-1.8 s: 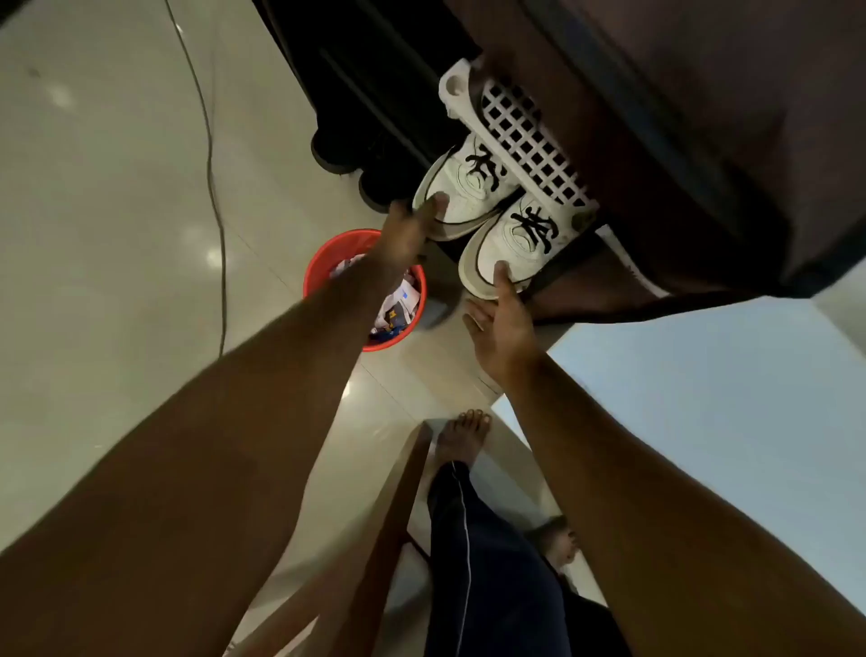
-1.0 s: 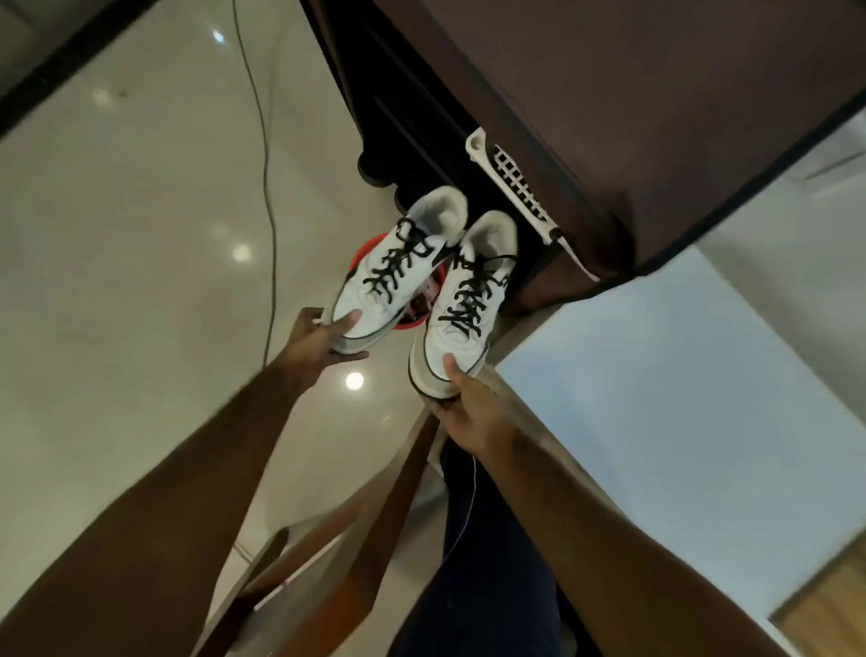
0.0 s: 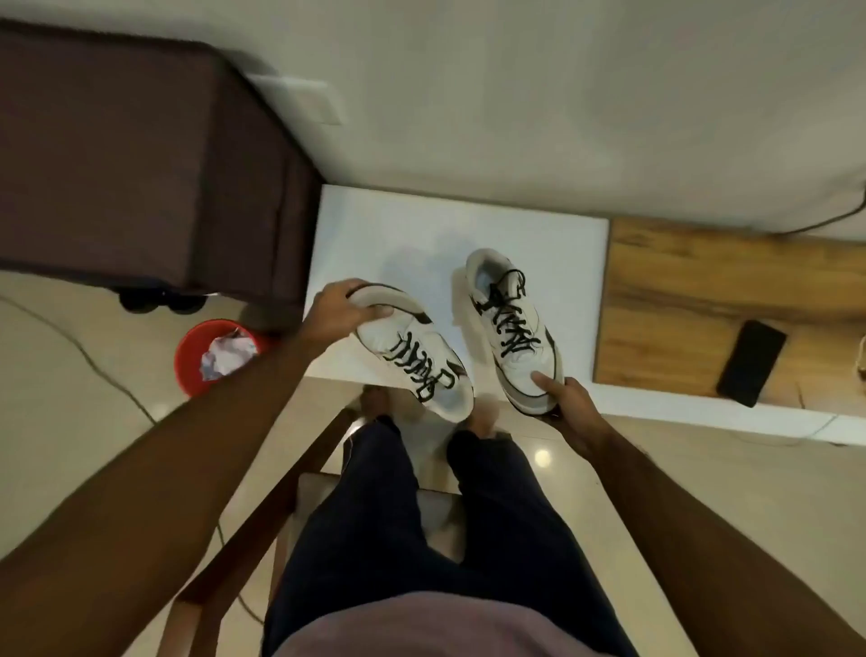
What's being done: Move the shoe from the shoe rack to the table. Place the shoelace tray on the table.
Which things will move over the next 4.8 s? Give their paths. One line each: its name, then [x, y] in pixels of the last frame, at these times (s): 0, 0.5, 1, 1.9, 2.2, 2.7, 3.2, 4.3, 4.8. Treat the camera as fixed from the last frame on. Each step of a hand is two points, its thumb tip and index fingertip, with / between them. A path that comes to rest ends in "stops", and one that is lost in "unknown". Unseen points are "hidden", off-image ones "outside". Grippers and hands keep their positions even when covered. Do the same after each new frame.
white sneaker with black trim: [413, 351] [461, 285] [456, 300] [456, 300] [458, 281] [460, 279] [438, 263] stops
white sneaker with black trim: [513, 331] [534, 288] [459, 261] [385, 274] [389, 274] [392, 272] [389, 253] stops
white plastic tray holding white laces: hidden hidden hidden hidden hidden hidden hidden [156, 266] [118, 333]
black shoelace: [510, 320] [537, 277] [457, 265] [383, 268] [388, 266] [388, 260] [385, 244] [381, 250] [381, 250]
left hand: [392, 311]/[381, 298] [470, 233]/[462, 211] [439, 231]/[446, 188] [386, 285]/[374, 273] [396, 310]/[367, 269] [411, 301]/[368, 265] [410, 279]/[359, 245] [144, 264]/[146, 275] [127, 382]/[128, 377]
right hand: [528, 374]/[530, 380] [548, 340]/[548, 334] [523, 271]/[531, 269] [394, 208]/[411, 203] [456, 254]/[495, 251] [433, 280]/[488, 257] [415, 267]/[465, 245] [223, 323]/[223, 307] [164, 351]/[175, 336]

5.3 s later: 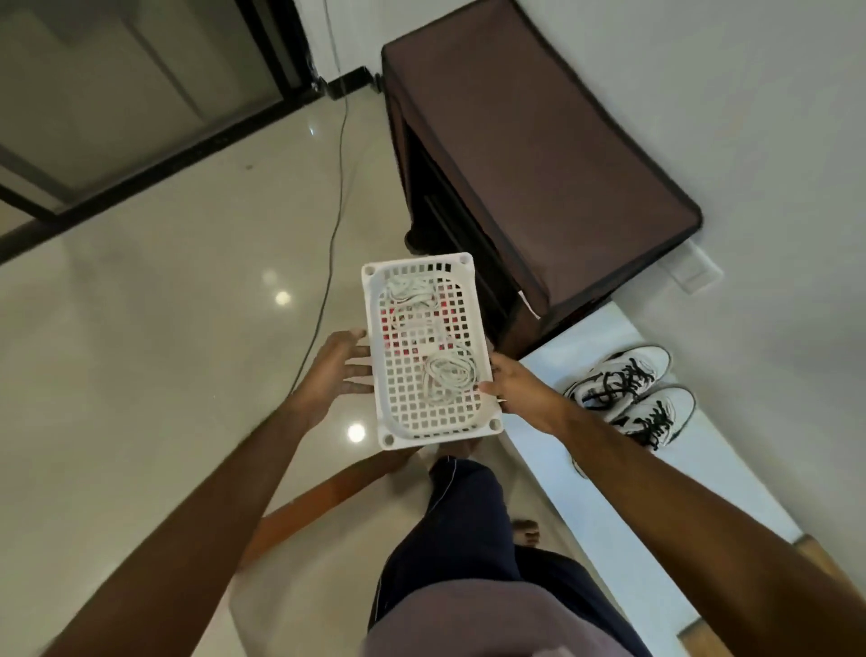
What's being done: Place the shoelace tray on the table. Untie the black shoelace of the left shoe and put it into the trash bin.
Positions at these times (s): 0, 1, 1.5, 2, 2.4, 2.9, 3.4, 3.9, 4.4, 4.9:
white sneaker with black trim: [649, 423] [649, 423] [649, 423] [649, 423] [649, 423] [624, 453] [641, 435] [661, 453] [654, 465] [654, 465]
white sneaker with black trim: [616, 381] [616, 381] [616, 381] [616, 381] [616, 381] [609, 388] [613, 377] [582, 382] [562, 389] [567, 419]
white plastic tray holding white laces: [429, 350] [730, 549] [717, 528] [709, 535] stops
black shoelace: [620, 383] [620, 383] [620, 383] [620, 383] [620, 383] [624, 381] [631, 364] [597, 367] [577, 374] [587, 414]
left hand: [364, 330]/[367, 340] [679, 513]/[700, 487] [659, 493]/[681, 492] [695, 498]/[720, 488] [651, 489]/[668, 496] [570, 459]/[581, 453] [596, 427]/[605, 417] [554, 411]/[555, 389] [521, 390]/[530, 385] [570, 373]/[579, 370]
right hand: [479, 389]/[466, 361] [743, 620]/[744, 599] [723, 595]/[723, 578] [722, 536]/[736, 526] [672, 521]/[671, 503] [597, 511]/[607, 491] [599, 455]/[616, 449] [625, 468]/[653, 459] [558, 438]/[599, 409] [548, 465]/[598, 453]

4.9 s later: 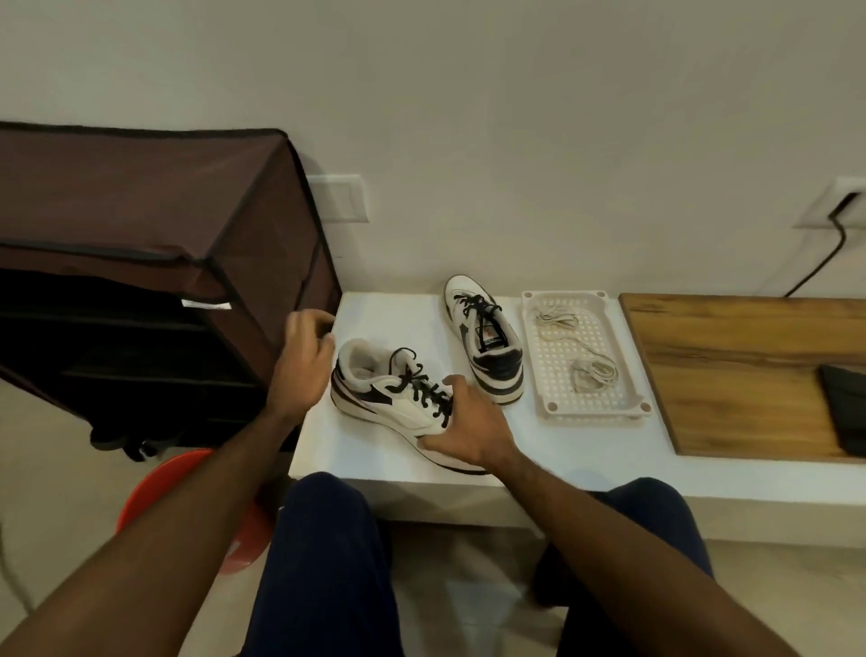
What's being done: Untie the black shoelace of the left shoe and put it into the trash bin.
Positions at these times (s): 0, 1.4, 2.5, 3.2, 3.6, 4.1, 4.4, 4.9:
white sneaker with black trim: [483, 337] [496, 335] [474, 340] [475, 355] stops
white sneaker with black trim: [406, 404] [402, 376] [412, 355] stops
black shoelace: [421, 386] [391, 389] [416, 352] [420, 358] [418, 363] [418, 364] [421, 359] [424, 372]
left hand: [325, 332]/[331, 322] [429, 334]/[417, 306] [438, 377]/[386, 347] [409, 320]/[408, 310] [403, 309]/[406, 303] [375, 296]/[372, 272] [437, 327]/[425, 318] [428, 328]/[413, 334]
right hand: [417, 444]/[443, 383] [473, 357]/[525, 349] [456, 377]/[505, 348] [415, 317]/[412, 302] [435, 302]/[430, 302] [465, 289]/[457, 253] [466, 280]/[452, 261] [459, 347]/[477, 316]

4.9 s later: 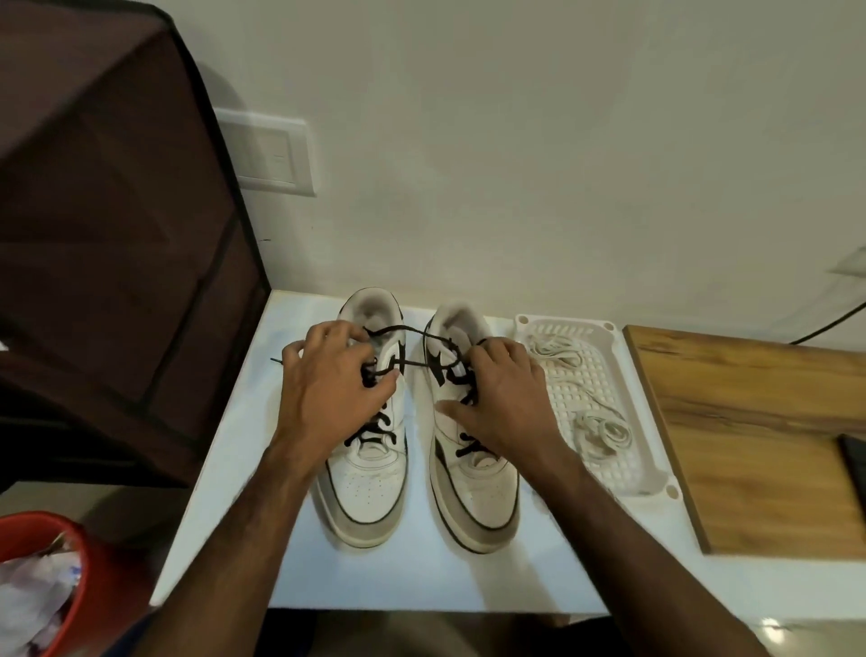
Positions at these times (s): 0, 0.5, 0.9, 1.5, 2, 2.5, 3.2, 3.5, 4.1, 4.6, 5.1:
white sneaker with black trim: [470, 427] [513, 391] [514, 380] stops
left hand: [394, 370]/[371, 375] [396, 354]/[373, 366] [361, 376]/[367, 337] [331, 320]/[333, 306] [373, 362]/[377, 336] [373, 350]/[376, 351] [373, 341]/[372, 347] [304, 310]/[299, 295] [290, 306]/[304, 311] [308, 342]/[283, 387] [371, 338]/[370, 342]
right hand: [438, 402]/[465, 356] [490, 371]/[514, 344] [394, 370]/[395, 332] [383, 352]/[375, 344] [389, 367]/[381, 343] [409, 365]/[390, 348] [425, 371]/[393, 344] [429, 371]/[394, 343] [433, 373]/[392, 344] [405, 348]/[392, 347] [370, 359]/[366, 349]

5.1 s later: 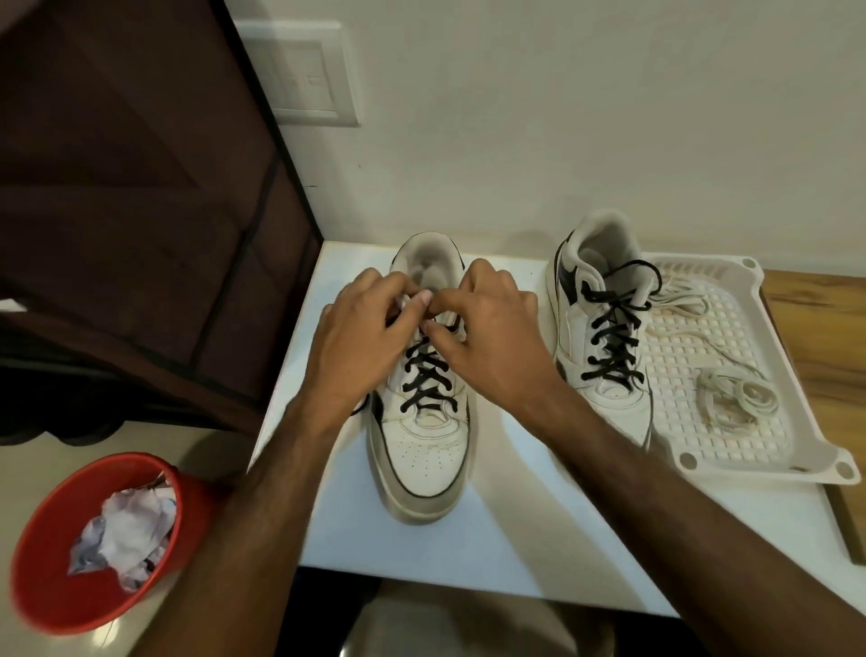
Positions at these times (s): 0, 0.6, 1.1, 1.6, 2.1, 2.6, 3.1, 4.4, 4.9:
left hand: [424, 292]/[424, 297] [385, 302]/[408, 295] [386, 301]/[406, 291] [393, 295]/[410, 292] [412, 304]/[418, 307] [397, 303]/[410, 297] stops
right hand: [424, 316]/[419, 305] [431, 287]/[430, 299] [426, 291]/[432, 290] [433, 326]/[422, 329] [454, 308]/[450, 306] [414, 317]/[414, 320] [417, 312]/[413, 308] [493, 275]/[506, 287] [435, 310]/[417, 311]

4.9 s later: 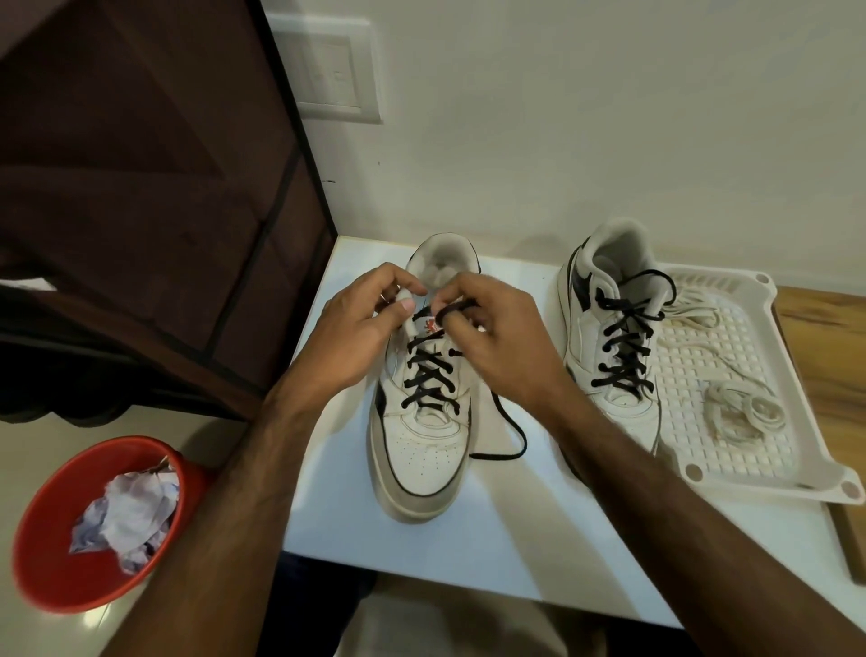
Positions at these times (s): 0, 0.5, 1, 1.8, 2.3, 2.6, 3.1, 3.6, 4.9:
left hand: [413, 298]/[426, 292] [439, 327]/[442, 316] [455, 326]/[447, 325] [471, 332]/[466, 326] [444, 298]/[439, 258] [457, 314]/[460, 312] [460, 328]/[467, 304] [371, 244]/[379, 250] [386, 289]/[405, 263]
right hand: [450, 310]/[432, 310] [510, 374]/[476, 384] [464, 305]/[463, 308] [490, 306]/[474, 302] [490, 306]/[474, 303] [488, 305]/[474, 301] [484, 308]/[472, 305] [489, 308]/[471, 302] [479, 309]/[455, 322]

